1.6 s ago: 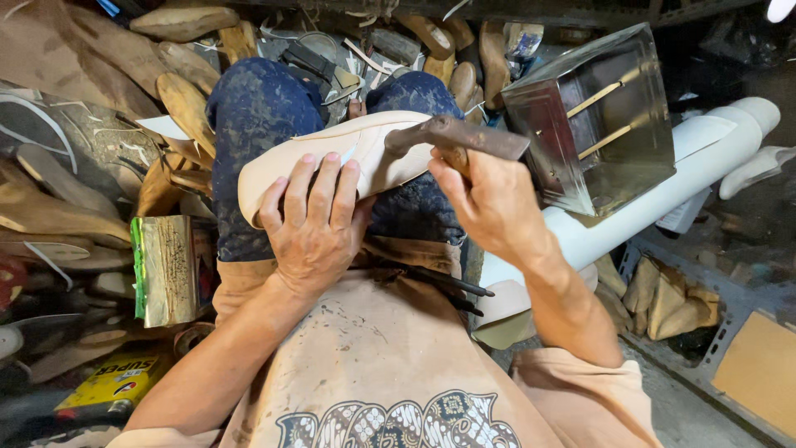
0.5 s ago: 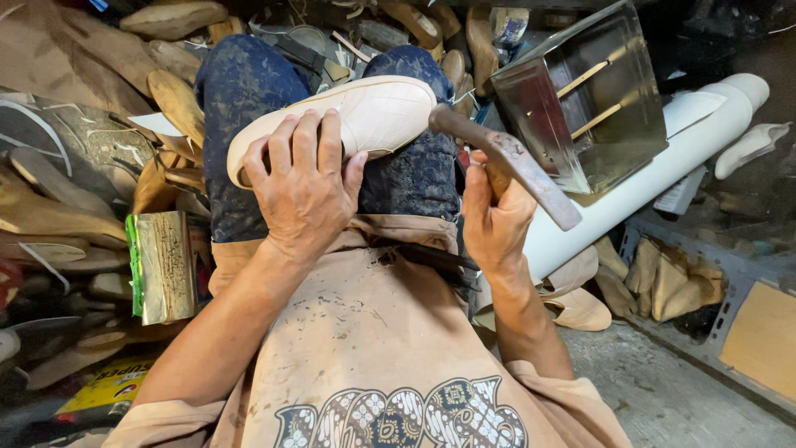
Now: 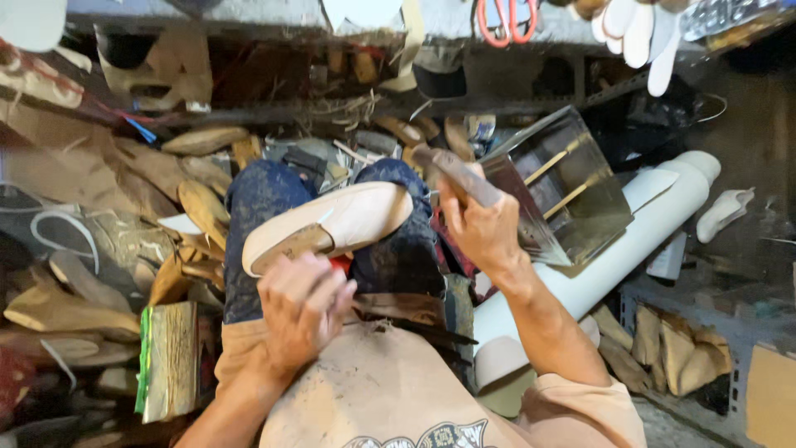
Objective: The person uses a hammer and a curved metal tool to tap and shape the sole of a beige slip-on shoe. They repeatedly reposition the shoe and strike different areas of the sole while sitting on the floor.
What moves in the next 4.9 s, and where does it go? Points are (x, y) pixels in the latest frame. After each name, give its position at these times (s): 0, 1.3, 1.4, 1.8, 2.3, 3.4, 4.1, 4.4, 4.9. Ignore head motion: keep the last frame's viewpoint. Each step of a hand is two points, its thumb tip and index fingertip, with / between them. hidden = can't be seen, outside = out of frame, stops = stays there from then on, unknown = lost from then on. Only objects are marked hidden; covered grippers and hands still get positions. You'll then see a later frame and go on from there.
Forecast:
beige slip-on shoe on a wooden last: (328, 225) (292, 223) (290, 223) (291, 227) (292, 228) (305, 243) (303, 237) (327, 243) (350, 233)
cobbler's hammer with wooden handle: (460, 182) (410, 67) (410, 67) (410, 67) (410, 67) (410, 67) (410, 67) (410, 67) hidden
dark metal lasting pincers: (423, 329) (423, 329) (423, 329) (423, 329) (423, 329) (414, 312) (446, 296) (419, 273) (405, 266)
left hand: (358, 284)/(338, 263) (244, 201)/(312, 180) (247, 204)/(312, 183) (241, 209)/(311, 186) (243, 210)/(307, 187) (253, 224)/(327, 189) (260, 216)/(316, 189) (303, 271)/(303, 237) (360, 226)/(347, 180)
right hand: (441, 178)/(449, 169) (384, 153)/(382, 135) (380, 153)/(377, 136) (383, 149)/(379, 137) (381, 150)/(378, 141) (428, 315)/(435, 306) (440, 288)/(431, 289) (422, 287)/(413, 280) (419, 280)/(409, 270)

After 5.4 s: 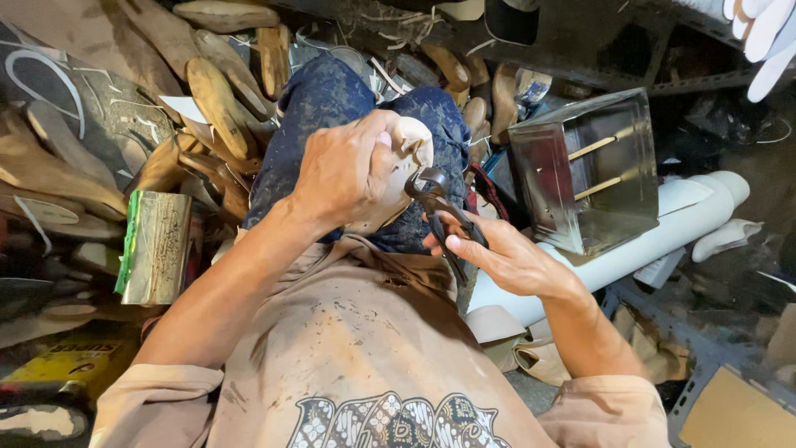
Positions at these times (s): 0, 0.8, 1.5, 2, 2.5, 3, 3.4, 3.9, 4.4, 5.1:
beige slip-on shoe on a wooden last: (392, 172) (404, 165) (416, 182) (403, 195) (408, 169) (411, 185) (413, 189) (411, 180) (404, 185) (401, 180)
dark metal lasting pincers: (443, 218) (466, 180) (490, 221) (499, 229) (478, 249) (460, 233) (477, 239) (467, 233) (467, 242) (476, 234)
left hand: (388, 142)/(400, 136) (403, 152)/(424, 119) (439, 192)/(460, 148) (448, 213)/(468, 163) (425, 188)/(437, 126) (416, 216)/(445, 154) (429, 218)/(448, 167) (429, 209)/(455, 158) (430, 213)/(455, 165) (422, 208)/(460, 156)
right hand: (451, 241)/(428, 226) (476, 205)/(464, 228) (518, 248)/(502, 208) (538, 258)/(531, 230) (463, 282)/(466, 289) (466, 255)/(434, 250) (478, 265)/(468, 275) (462, 256)/(452, 269) (461, 257)/(443, 251) (468, 254)/(458, 264)

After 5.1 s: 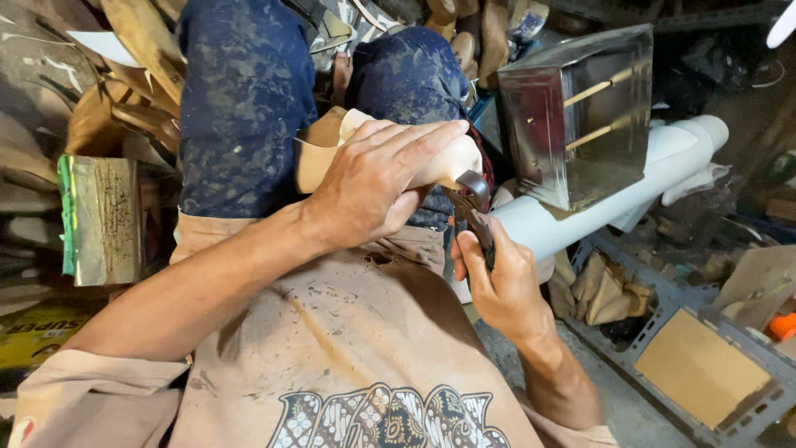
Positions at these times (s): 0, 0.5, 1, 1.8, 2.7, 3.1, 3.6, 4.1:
beige slip-on shoe on a wooden last: (388, 154) (365, 180) (378, 162) (386, 151) (384, 149) (387, 165) (384, 145) (379, 132)
dark metal lasting pincers: (473, 214) (442, 272) (458, 247) (460, 216) (457, 216) (480, 242) (456, 214) (441, 194)
left hand: (412, 186)/(461, 127) (399, 228)/(430, 208) (405, 183)/(441, 142) (413, 186)/(442, 124) (391, 195)/(443, 128) (430, 193)/(461, 162) (400, 181)/(444, 124) (390, 172)/(432, 106)
right hand: (463, 235)/(452, 245) (427, 260)/(439, 257) (458, 266)/(437, 261) (464, 245)/(433, 224) (450, 236)/(440, 229) (479, 277)/(477, 258) (451, 244)/(450, 254) (430, 219)/(427, 199)

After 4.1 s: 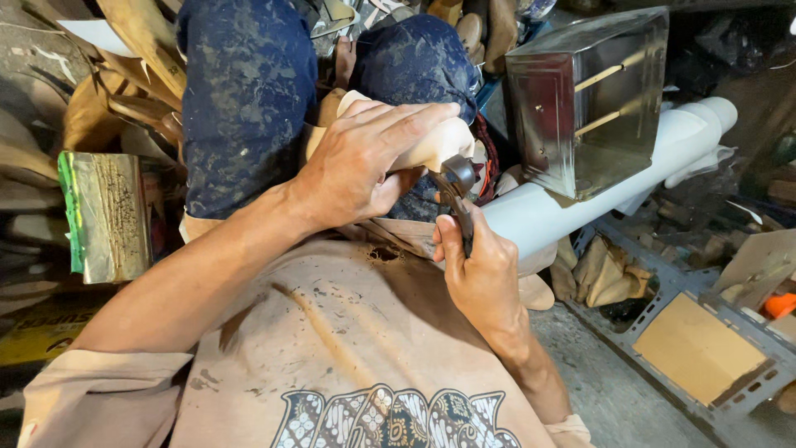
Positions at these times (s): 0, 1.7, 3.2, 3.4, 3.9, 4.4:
beige slip-on shoe on a wooden last: (393, 137) (366, 143) (372, 149) (395, 156) (381, 161) (380, 156)
cobbler's hammer with wooden handle: hidden hidden (561, 142) (555, 180) (503, 189) (502, 182)
dark metal lasting pincers: (456, 199) (432, 258) stops
left hand: (403, 176)/(449, 111) (426, 153)/(428, 54) (450, 136)/(470, 69) (442, 136)/(468, 73) (426, 141)/(458, 78) (437, 151)/(455, 103)
right hand: (444, 223)/(440, 202) outside (529, 166)/(535, 162) (522, 180)/(531, 165) (486, 177)/(496, 178) (480, 181)/(495, 184)

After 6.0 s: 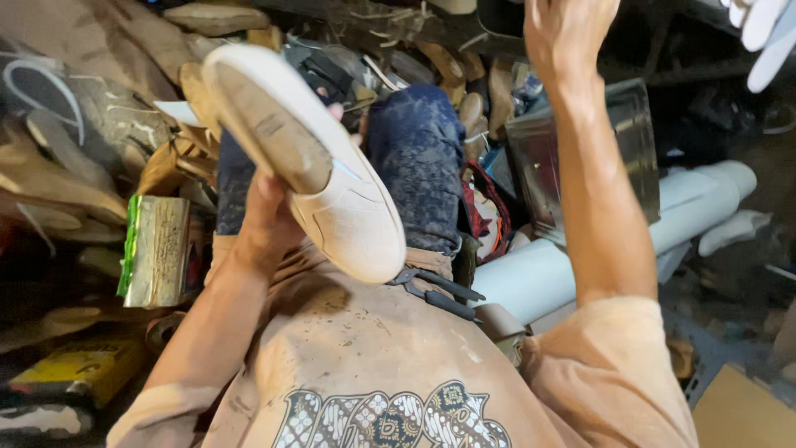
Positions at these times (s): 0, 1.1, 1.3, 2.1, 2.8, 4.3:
beige slip-on shoe on a wooden last: (311, 168) (339, 178) (336, 172) (367, 202) (372, 173) (368, 183)
dark metal lasting pincers: (429, 286) (429, 286) (429, 286) (430, 278) (460, 267) (450, 216)
left hand: (265, 178)/(310, 109) (301, 149)/(358, 136) (299, 155)/(346, 139) (313, 203)/(380, 221) (407, 199)/(417, 137) (412, 187)/(416, 164)
right hand: (529, 14)/outside (371, 278)/(377, 229) (383, 266)/(378, 227) (437, 282)/(445, 264) (452, 279)/(435, 277) (477, 229)/(475, 207)

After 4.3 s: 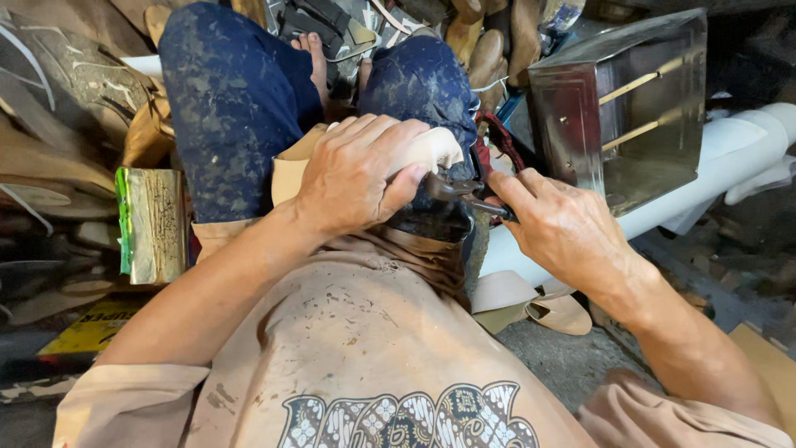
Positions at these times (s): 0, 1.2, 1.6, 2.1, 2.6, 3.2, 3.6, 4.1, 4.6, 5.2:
beige slip-on shoe on a wooden last: (367, 162) (368, 167) (373, 171) (357, 172) (341, 176) (340, 182) (335, 179) (347, 161) (352, 156) (345, 155)
cobbler's hammer with wooden handle: hidden hidden hidden hidden hidden (550, 201) (504, 192) (578, 212) (539, 205) (469, 193)
dark metal lasting pincers: (466, 197) (456, 209) (463, 219) (425, 263) stops
left hand: (421, 167)/(425, 135) (425, 171)/(433, 143) (426, 181)/(433, 146) (451, 179)/(444, 141) (433, 169)/(418, 97) (444, 167)/(417, 91) (440, 166)/(419, 86) (437, 150)/(415, 56) (432, 149)/(415, 48) (425, 146)/(418, 70)
right hand: (497, 206)/(496, 180) (475, 231)/(479, 202) (459, 237)/(472, 246) (490, 221)/(487, 175) unknown

